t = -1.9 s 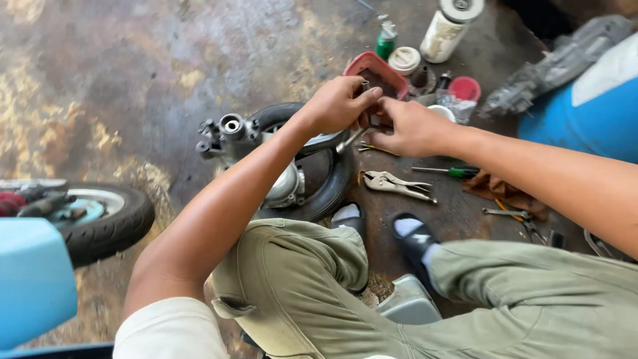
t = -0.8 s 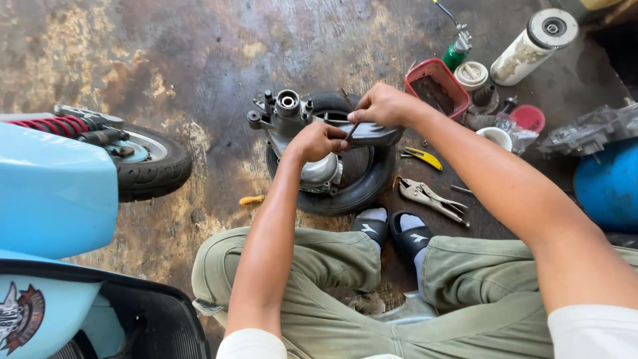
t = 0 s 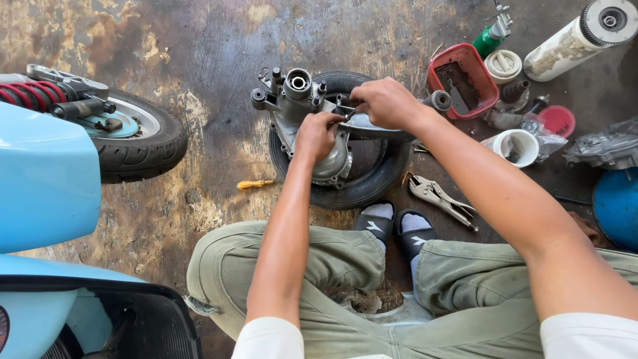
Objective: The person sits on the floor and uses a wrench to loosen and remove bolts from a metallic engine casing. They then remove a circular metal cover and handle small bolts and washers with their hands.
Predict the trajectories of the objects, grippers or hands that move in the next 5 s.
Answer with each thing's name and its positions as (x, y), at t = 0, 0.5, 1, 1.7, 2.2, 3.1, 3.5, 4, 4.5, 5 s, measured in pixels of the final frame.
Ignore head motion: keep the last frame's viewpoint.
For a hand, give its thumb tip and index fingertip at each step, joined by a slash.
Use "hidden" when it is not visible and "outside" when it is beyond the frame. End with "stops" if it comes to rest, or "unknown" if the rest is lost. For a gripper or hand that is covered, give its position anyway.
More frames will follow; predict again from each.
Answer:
three-way socket wrench: (351, 112) (347, 121) (350, 126) (348, 123) (345, 118) (342, 116) (349, 125) stops
left hand: (338, 126)/(344, 120) (346, 136)/(344, 126) (347, 135)/(349, 130) stops
right hand: (356, 110)/(358, 103) (351, 125)/(354, 123) (355, 119)/(352, 115) (349, 128)/(359, 130) (347, 126)/(352, 119) (355, 123)/(335, 120) (356, 121)/(347, 115) (356, 115)/(337, 108) (358, 107)/(334, 106) (362, 106)/(328, 105)

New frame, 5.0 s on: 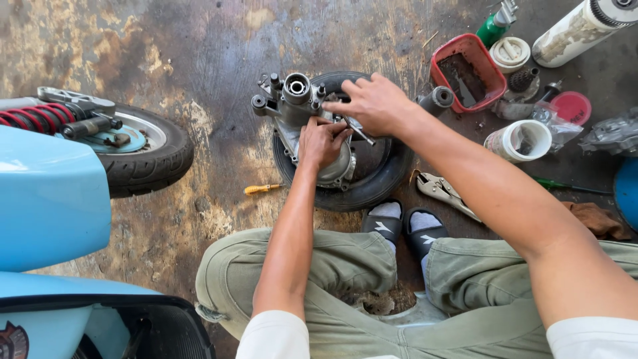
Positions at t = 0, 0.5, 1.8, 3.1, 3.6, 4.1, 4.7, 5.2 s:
metal engine casing: (316, 127) (317, 128) (316, 128) (321, 126) (321, 125) (322, 128) (320, 117) (327, 98)
three-way socket wrench: (350, 121) (354, 122) (348, 120) (344, 113) (343, 114) (345, 111) (360, 116) (359, 150)
left hand: (349, 135)/(347, 128) (350, 134)/(349, 128) (349, 135)/(349, 129) (286, 136)/(283, 142) (298, 145)/(298, 165) (298, 153)/(313, 153) (302, 143)/(297, 151) (325, 95)/(286, 99)
right hand: (360, 102)/(326, 102) (364, 113)/(347, 109) (351, 126)/(367, 129) (354, 116)/(359, 115) (358, 113)/(361, 114) (358, 108)/(358, 110) (362, 127)/(374, 115) (344, 152)/(358, 151)

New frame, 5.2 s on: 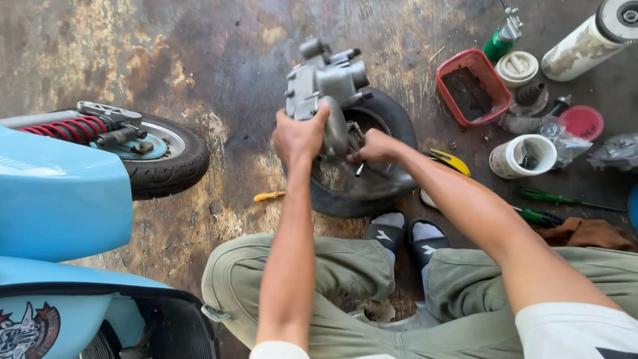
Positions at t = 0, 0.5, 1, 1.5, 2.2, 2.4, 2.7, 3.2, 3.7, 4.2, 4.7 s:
metal engine casing: (331, 110) (342, 134) (335, 143) (334, 142) (331, 140) (332, 139) (332, 140) (322, 141) (317, 140) (312, 142) (310, 143)
three-way socket wrench: (363, 160) (368, 161) (377, 155) (374, 159) (371, 149) (375, 147) (374, 144) (361, 141) (359, 154) (350, 153) (347, 153)
left hand: (328, 107)/(291, 111) (353, 105)/(312, 115) (338, 111)/(294, 115) (336, 111)/(295, 116) (332, 111)/(296, 115) (338, 108)/(299, 114) (332, 109)/(298, 115) (295, 123)/(265, 121) (284, 125)/(265, 121) (278, 128)/(263, 124) (278, 127)/(262, 123)
right hand: (347, 162)/(362, 161) (362, 161)/(367, 165) (375, 161)/(365, 155) (368, 158)/(353, 153) (368, 145)/(365, 150) (373, 140)/(367, 150) (368, 139)/(376, 137) (361, 145)/(358, 134) (349, 160)/(338, 152) (340, 155)/(335, 148) (343, 153)/(342, 154)

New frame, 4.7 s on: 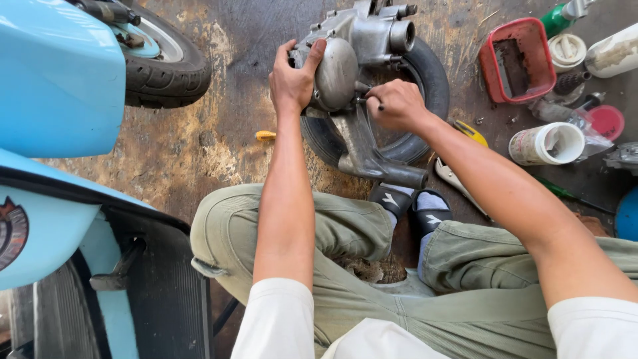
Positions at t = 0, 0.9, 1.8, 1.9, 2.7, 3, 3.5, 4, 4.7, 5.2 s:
metal engine casing: (347, 78) (347, 81) (348, 81) (347, 81) (348, 76) (350, 79) (350, 78) (353, 77) (359, 85) (368, 86)
three-way socket wrench: (379, 103) (385, 105) (380, 107) (380, 107) (379, 98) (379, 97) (381, 95) (383, 93) (399, 128) (419, 132)
left hand: (320, 45)/(294, 42) (323, 47)/(295, 43) (321, 48)/(295, 43) (324, 46)/(296, 43) (325, 42)/(297, 41) (327, 44)/(299, 43) (327, 43)/(300, 42) (334, 38)/(307, 41) (345, 45)/(310, 42) (347, 36)/(315, 36)
right hand: (377, 100)/(372, 102) (374, 107)/(366, 93) (378, 102)/(383, 108) (379, 101)/(384, 108) (380, 95)/(379, 105) (381, 96)/(380, 111) (380, 96)/(386, 113) (380, 95)/(378, 109) (377, 137)/(391, 142) (407, 165)/(420, 147)

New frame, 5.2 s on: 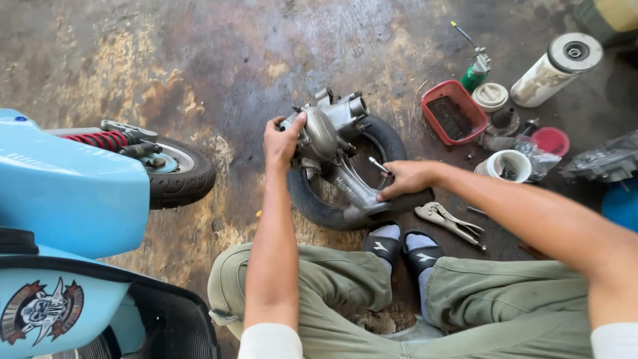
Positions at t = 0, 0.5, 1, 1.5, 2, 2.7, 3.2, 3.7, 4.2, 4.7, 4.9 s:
metal engine casing: (332, 145) (341, 140) (342, 133) (341, 133) (345, 138) (345, 121) (343, 123) (344, 125) (345, 120) stops
three-way socket wrench: (385, 172) (407, 149) (406, 144) (407, 144) (405, 147) (381, 105) (377, 106) (382, 109) (388, 128) stops
left hand: (306, 113)/(284, 117) (313, 89)/(296, 85) (319, 90)/(300, 84) (319, 87)/(298, 81) (330, 114)/(290, 105) (333, 95)/(298, 79) stops
right hand: (381, 200)/(390, 183) (399, 168)/(412, 167) (396, 161)/(415, 160) (395, 161)/(412, 163) (394, 155)/(406, 167) (363, 124)/(377, 107) (360, 125)/(374, 108) (364, 124)/(373, 112) (371, 130)/(370, 126) (375, 113)/(380, 119) (377, 107)/(382, 124)

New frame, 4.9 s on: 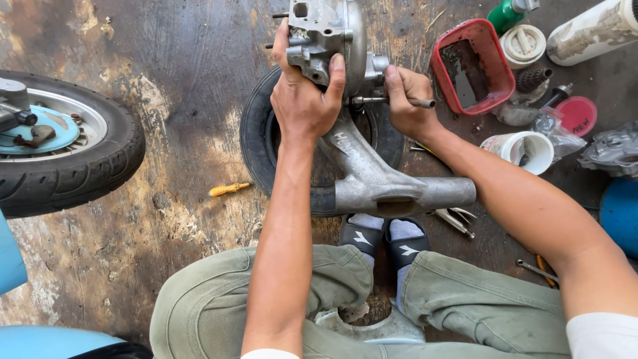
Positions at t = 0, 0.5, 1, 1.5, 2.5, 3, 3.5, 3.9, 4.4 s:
metal engine casing: (345, 101) (348, 107) (348, 109) (349, 110) stops
three-way socket wrench: (401, 101) (403, 99) (405, 96) (404, 94) (415, 94) (407, 97) (402, 107) stops
left hand: (335, 60)/(280, 26) (340, 65)/(285, 34) (341, 67)/(286, 33) (342, 67)/(288, 34) (343, 70)/(289, 34) (343, 70)/(293, 33) stops
right hand: (390, 72)/(393, 98) (387, 78)/(392, 103) (387, 80)/(395, 107) (385, 83)/(388, 105) (396, 93)/(410, 106) (387, 95)/(395, 108) (389, 99)/(392, 113) (388, 99)/(388, 113) (388, 98)/(386, 117)

